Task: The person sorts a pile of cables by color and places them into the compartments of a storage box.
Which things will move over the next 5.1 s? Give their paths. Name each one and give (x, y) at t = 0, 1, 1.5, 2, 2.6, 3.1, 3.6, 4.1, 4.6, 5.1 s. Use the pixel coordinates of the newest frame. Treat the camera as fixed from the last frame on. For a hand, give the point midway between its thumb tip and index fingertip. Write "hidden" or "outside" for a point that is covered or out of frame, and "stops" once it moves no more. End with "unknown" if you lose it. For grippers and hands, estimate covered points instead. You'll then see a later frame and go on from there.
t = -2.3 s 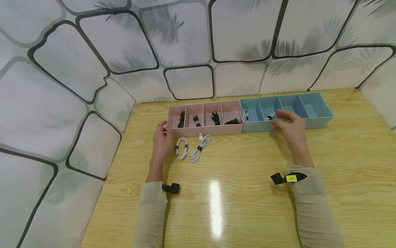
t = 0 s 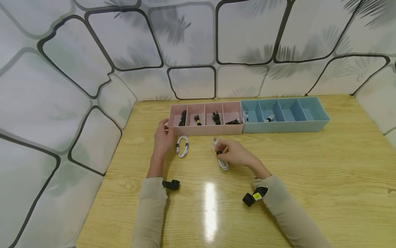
large white cable bundle with black tie: (220, 154) (273, 115) (293, 110) (294, 108) (284, 111) stops
white cable loop with two ties: (182, 147) (182, 147) (182, 147) (182, 147) (182, 147) (182, 147) (182, 147) (182, 147) (185, 149) (198, 146)
right hand: (216, 154) (271, 116) (290, 107) (292, 106) (293, 107) (267, 108) (211, 144) (182, 157) (183, 159) (206, 153)

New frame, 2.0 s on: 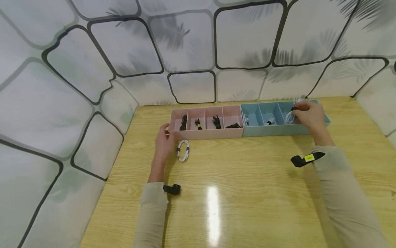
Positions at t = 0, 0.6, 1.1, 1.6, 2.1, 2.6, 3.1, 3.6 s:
large white cable bundle with black tie: (294, 111) (284, 114) stops
white cable loop with two ties: (183, 151) (183, 151) (183, 151) (183, 151) (183, 151) (186, 152) (199, 150) (230, 138)
right hand: (291, 109) (293, 109) (267, 111) (212, 147) (182, 161) (184, 163) (207, 156) (239, 142)

